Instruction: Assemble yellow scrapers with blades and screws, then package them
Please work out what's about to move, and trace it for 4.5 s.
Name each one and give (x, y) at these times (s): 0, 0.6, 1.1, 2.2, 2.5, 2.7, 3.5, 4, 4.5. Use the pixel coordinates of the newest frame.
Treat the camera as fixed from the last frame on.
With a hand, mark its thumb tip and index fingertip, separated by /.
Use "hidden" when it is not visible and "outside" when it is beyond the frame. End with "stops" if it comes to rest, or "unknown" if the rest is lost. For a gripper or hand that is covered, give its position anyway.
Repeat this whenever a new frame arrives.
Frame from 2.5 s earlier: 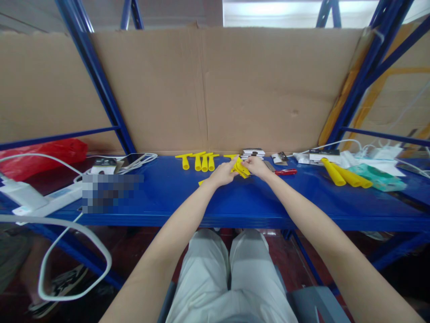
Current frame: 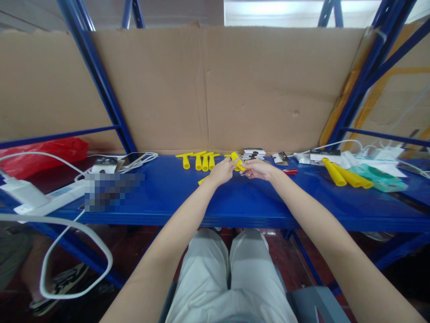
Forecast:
yellow scraper with long handle: (236, 166) (236, 166) (237, 167) (240, 169) (241, 170) (241, 171) (242, 173) stops
small yellow clamp plate: (239, 163) (238, 163) (239, 164) (242, 169) (243, 169) (244, 170) (246, 171) stops
left hand: (234, 166)/(239, 159) (234, 167)/(238, 159) (234, 167)/(239, 160) (235, 168)/(241, 161) (237, 170)/(243, 164) (238, 172)/(245, 166) (240, 174)/(247, 169) (240, 175)/(247, 170) (240, 178)/(246, 173)
right hand: (239, 166)/(240, 167) (238, 167)/(241, 168) (238, 167)/(240, 168) (256, 165)/(255, 169) (265, 166)/(262, 167) (261, 168)/(259, 168) (260, 168)/(258, 170) (259, 170)/(257, 170) (258, 172)/(259, 172)

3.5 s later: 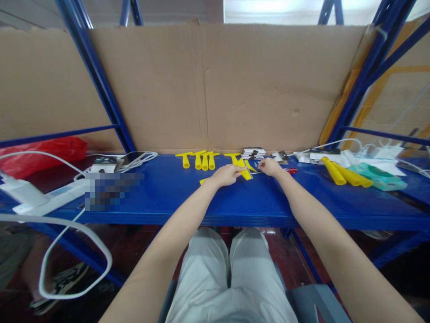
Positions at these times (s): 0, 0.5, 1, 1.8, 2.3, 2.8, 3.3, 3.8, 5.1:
yellow scraper with long handle: (242, 172) (242, 173) (243, 174) (243, 174) (242, 174) (242, 173) (242, 172) (242, 172) (237, 164)
small yellow clamp plate: (245, 170) (245, 171) (246, 173) (246, 173) (246, 173) (246, 173) (246, 172) (246, 171) (240, 163)
left hand: (239, 173)/(247, 168) (239, 174)/(247, 169) (240, 177)/(246, 172) (241, 176)/(247, 172) (240, 175)/(247, 172) (240, 174)/(246, 171) (240, 173)/(245, 172) (240, 172)/(246, 168) (234, 167)/(236, 157)
right hand: (260, 167)/(258, 169) (258, 169)/(257, 169) (258, 171)/(258, 171) (246, 165)/(245, 166) (245, 164)/(244, 165) (244, 163)/(242, 166) (243, 163)/(242, 163) (244, 159)/(244, 156) (240, 163)/(239, 165)

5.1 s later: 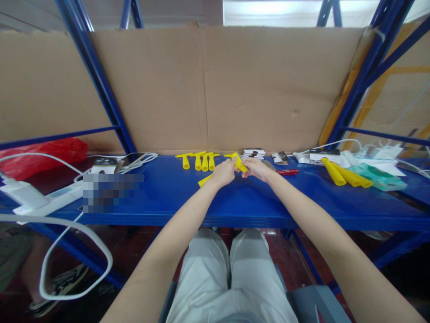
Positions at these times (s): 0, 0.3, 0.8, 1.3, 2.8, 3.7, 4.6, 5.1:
yellow scraper with long handle: (237, 165) (237, 165) (237, 165) (228, 163) (222, 177) (222, 177) (221, 175) (221, 172)
left hand: (234, 168)/(236, 158) (234, 168)/(236, 157) (234, 168)/(235, 157) (231, 168)/(227, 170) (231, 176)/(229, 176) (231, 176)/(230, 177) (231, 172)/(228, 172) (231, 169)/(228, 168)
right hand: (240, 164)/(239, 166) (240, 165)/(240, 166) (238, 163)/(240, 165) (240, 159)/(236, 167) (267, 165)/(262, 163) (263, 169)/(262, 170) (254, 164)/(252, 166) (239, 165)/(239, 168)

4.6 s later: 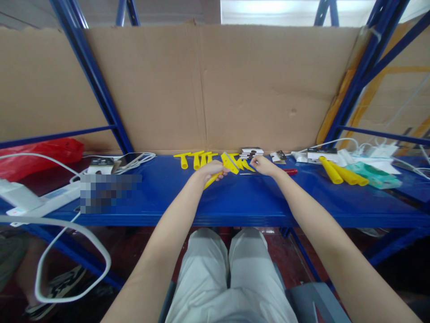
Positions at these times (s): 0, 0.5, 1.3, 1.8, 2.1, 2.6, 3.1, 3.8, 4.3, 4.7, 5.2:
red-handled screwdriver: (285, 171) (285, 171) (285, 171) (285, 171) (285, 171) (285, 171) (285, 171) (275, 173) (267, 171) (262, 171) (260, 172)
left hand: (229, 171)/(226, 171) (229, 168)/(226, 168) (228, 168)/(226, 168) (229, 167)/(226, 167) (229, 168)/(226, 168) (229, 168)/(226, 168) (227, 166)/(223, 165) (220, 170)/(220, 171) stops
right hand: (252, 164)/(250, 165) (237, 165)/(238, 167) (234, 166)/(234, 167) (232, 166)/(235, 161) (232, 166)/(235, 162) (232, 167)/(235, 162) (242, 165)/(242, 159) (275, 175)/(274, 174) (266, 175)/(267, 172) (261, 175)/(263, 173) (259, 176)/(261, 173)

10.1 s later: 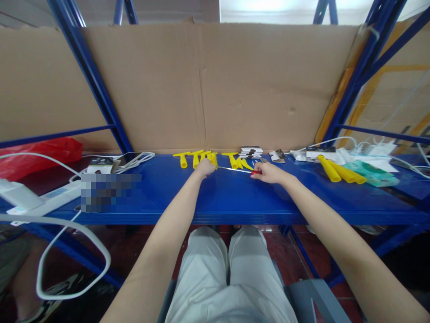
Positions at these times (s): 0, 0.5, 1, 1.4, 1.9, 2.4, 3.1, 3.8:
yellow scraper with long handle: (211, 162) (211, 162) (212, 162) (212, 163) (210, 174) (207, 177) (214, 178) (213, 179)
left hand: (214, 168)/(212, 169) (214, 168)/(212, 169) (215, 168)/(212, 169) (215, 169)/(213, 169) (217, 169)/(219, 170) (219, 168)/(220, 167) (225, 174)/(223, 169) (223, 174)/(223, 173)
right hand: (252, 176)/(255, 174) (253, 176)/(254, 173) (252, 177)/(254, 172) (251, 173)/(254, 174) (256, 174)/(258, 172) (254, 172)/(255, 174) (258, 174)/(260, 172) (260, 172)/(261, 167)

